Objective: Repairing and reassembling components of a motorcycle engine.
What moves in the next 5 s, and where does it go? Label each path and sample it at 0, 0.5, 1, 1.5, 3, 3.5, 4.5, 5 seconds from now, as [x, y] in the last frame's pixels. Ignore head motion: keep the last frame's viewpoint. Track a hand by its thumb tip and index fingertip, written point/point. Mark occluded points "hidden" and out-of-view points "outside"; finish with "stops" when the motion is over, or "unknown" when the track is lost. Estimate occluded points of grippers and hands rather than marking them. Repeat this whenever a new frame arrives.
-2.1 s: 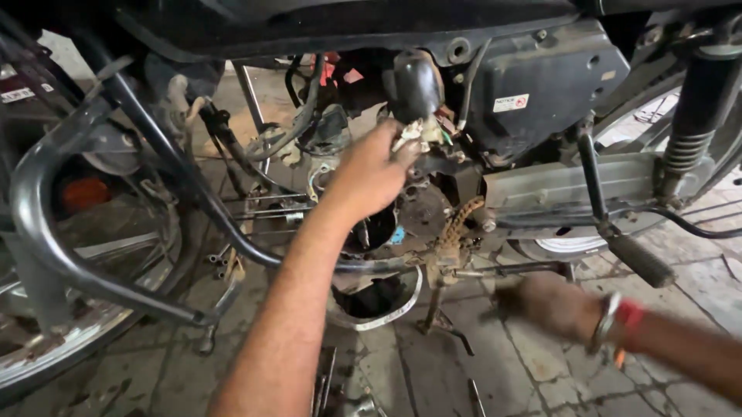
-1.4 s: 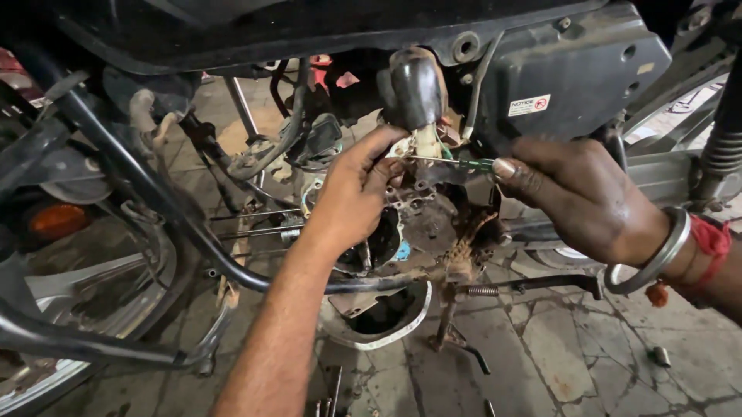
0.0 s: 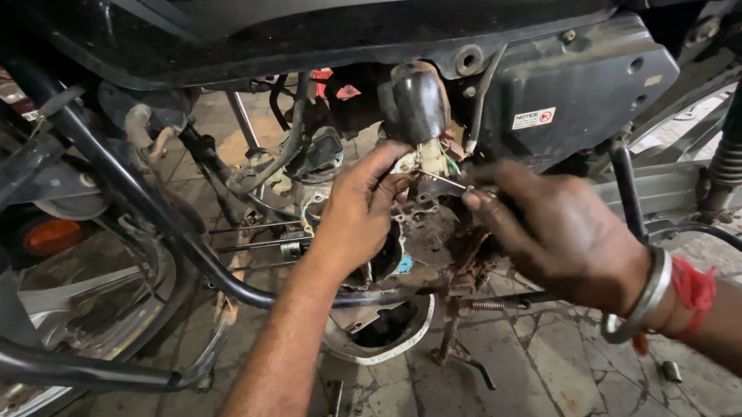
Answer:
white wiring connector: [406, 163] [413, 161] [412, 159] [413, 159] [389, 178] [383, 191] [386, 262] [408, 267]
small green-handled screwdriver: [466, 188] [461, 189] [456, 185] [458, 184] [424, 188] [416, 198] [458, 129] hidden
left hand: [397, 184]/[416, 153] [405, 181]/[418, 152] [412, 179]/[421, 157] [405, 181]/[420, 155] [380, 199]/[395, 166] [381, 215]/[394, 182] [381, 288]/[388, 248] [417, 268]/[404, 239]
right hand: [469, 202]/[473, 191] [472, 203]/[465, 187] [471, 202]/[458, 182] [473, 196]/[462, 186] [450, 203]/[410, 180] [448, 221]/[405, 190] [481, 139]/[472, 133] [510, 302]/[463, 250]

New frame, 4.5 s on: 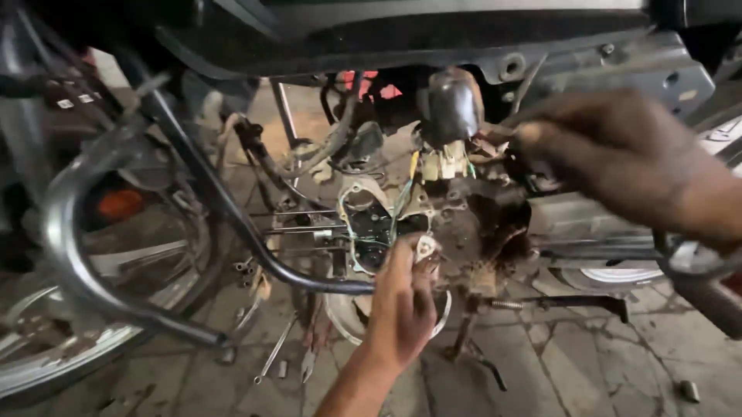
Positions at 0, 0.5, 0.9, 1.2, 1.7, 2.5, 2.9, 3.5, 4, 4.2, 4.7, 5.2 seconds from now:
white wiring connector: [425, 247] [448, 251] [504, 306] [504, 306] [504, 306] [504, 306] [504, 306] [504, 306] [504, 306] hidden hidden hidden
small green-handled screwdriver: [501, 132] hidden hidden hidden hidden hidden hidden hidden [514, 280] hidden hidden hidden
left hand: [416, 272]/[426, 236] [453, 254]/[443, 228] [380, 226]/[361, 231] [323, 202]/[319, 218] [307, 215]/[320, 207] [307, 209]/[322, 210] [322, 215]/[331, 217] [319, 219]/[330, 219] [310, 216]/[323, 216] stops
right hand: [523, 142]/[512, 137] [534, 294]/[491, 245] [524, 405]/[526, 406] [553, 364]/[537, 350] [445, 203]/[425, 183] [516, 385]/[529, 360] outside outside [513, 297]/[519, 294] [448, 226]/[458, 223] [427, 211]/[446, 208] [415, 220]/[435, 224]

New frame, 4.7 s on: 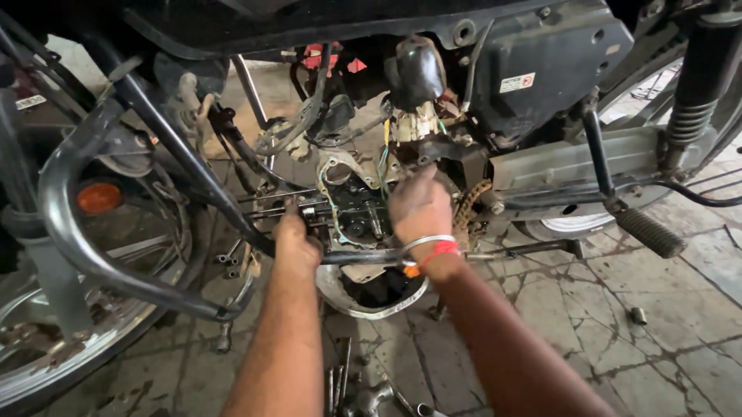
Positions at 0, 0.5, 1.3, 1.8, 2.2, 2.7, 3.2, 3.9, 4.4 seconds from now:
right hand: [405, 179]/[422, 175] [395, 190]/[413, 192] [417, 174]/[426, 173] [418, 175]/[426, 179] [414, 176]/[432, 170] [414, 175]/[427, 175] [414, 176]/[428, 168] [404, 184]/[425, 177] [420, 168]/[434, 162]

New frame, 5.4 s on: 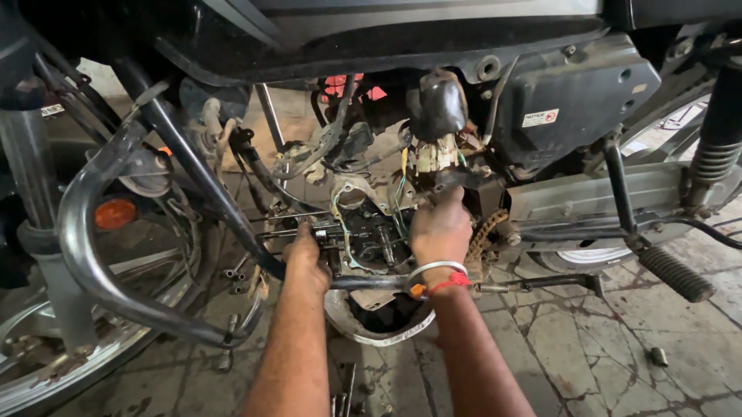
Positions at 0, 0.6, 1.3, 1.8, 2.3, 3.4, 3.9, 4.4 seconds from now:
open engine crankcase with studs: [379, 232] [379, 232] [379, 232] [379, 232] [401, 236] [403, 235] [397, 234] [396, 233]
left hand: [305, 221]/[318, 224] [309, 219]/[321, 225] [303, 206]/[314, 205] [304, 207]/[313, 204] [302, 212]/[302, 211] [306, 218]/[307, 218] [309, 221]/[308, 211] [320, 218]/[317, 215]
right hand: [426, 203]/[444, 194] [422, 201]/[444, 201] [422, 416]/[425, 407] [498, 349]/[503, 349] [462, 236]/[463, 234] [469, 247]/[469, 246] [467, 243]/[467, 242] [473, 238]/[476, 239]

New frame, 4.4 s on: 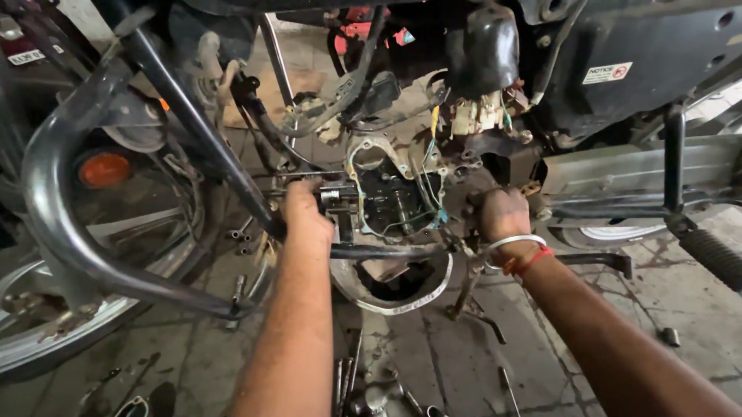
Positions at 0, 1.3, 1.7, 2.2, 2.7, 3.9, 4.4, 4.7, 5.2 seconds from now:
open engine crankcase with studs: [400, 198] [401, 203] [400, 203] [402, 197] [403, 197] [405, 193] [405, 194] [404, 188] [366, 217]
carburetor with cable: [373, 98] [373, 98] [373, 98] [373, 98] [373, 98] [358, 103] [326, 82] stops
left hand: [317, 176]/[314, 172] [301, 178]/[303, 173] [276, 170]/[292, 160] [273, 162]/[290, 157] [274, 162]/[295, 159] [342, 140]/[341, 135] [323, 123]/[313, 119] [323, 122]/[314, 116] [310, 117]/[311, 114]
right hand: [482, 206]/[485, 207] [486, 189]/[494, 205] [488, 196]/[505, 189] [461, 165]/[496, 167] [456, 160]/[476, 167] [449, 156]/[480, 169] [459, 156]/[486, 160] [464, 166]/[490, 165] [356, 152]/[353, 132]

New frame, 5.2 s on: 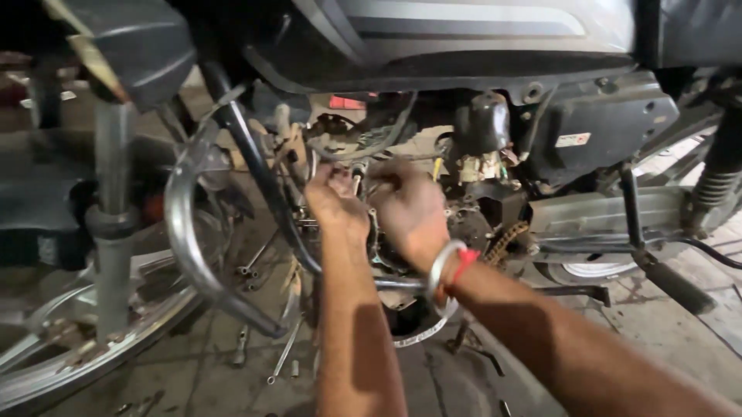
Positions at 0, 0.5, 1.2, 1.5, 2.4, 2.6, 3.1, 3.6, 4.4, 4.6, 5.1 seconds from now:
carburetor with cable: [342, 141] [322, 144] [313, 146] [314, 143] [313, 145] [310, 147] [311, 148] [311, 150] [310, 154] [306, 150] [301, 160]
left hand: [330, 166]/[330, 163] [298, 166]/[306, 158] [309, 221]/[312, 238] [299, 217]/[309, 216] [305, 223]/[314, 222] [309, 223]/[322, 224] [307, 223]/[321, 222] [311, 225]/[319, 223] [308, 210]/[309, 207] [313, 210]/[312, 207] [305, 218]/[306, 218]
right hand: [380, 191]/[376, 177] [374, 181]/[345, 128] [362, 161]/[345, 138] [355, 158]/[340, 139] [357, 163]/[341, 140] [354, 162]/[340, 142] [353, 163]/[336, 145] [358, 168]/[340, 152] [353, 163]/[338, 152] [353, 162]/[336, 151] [345, 169]/[328, 160]

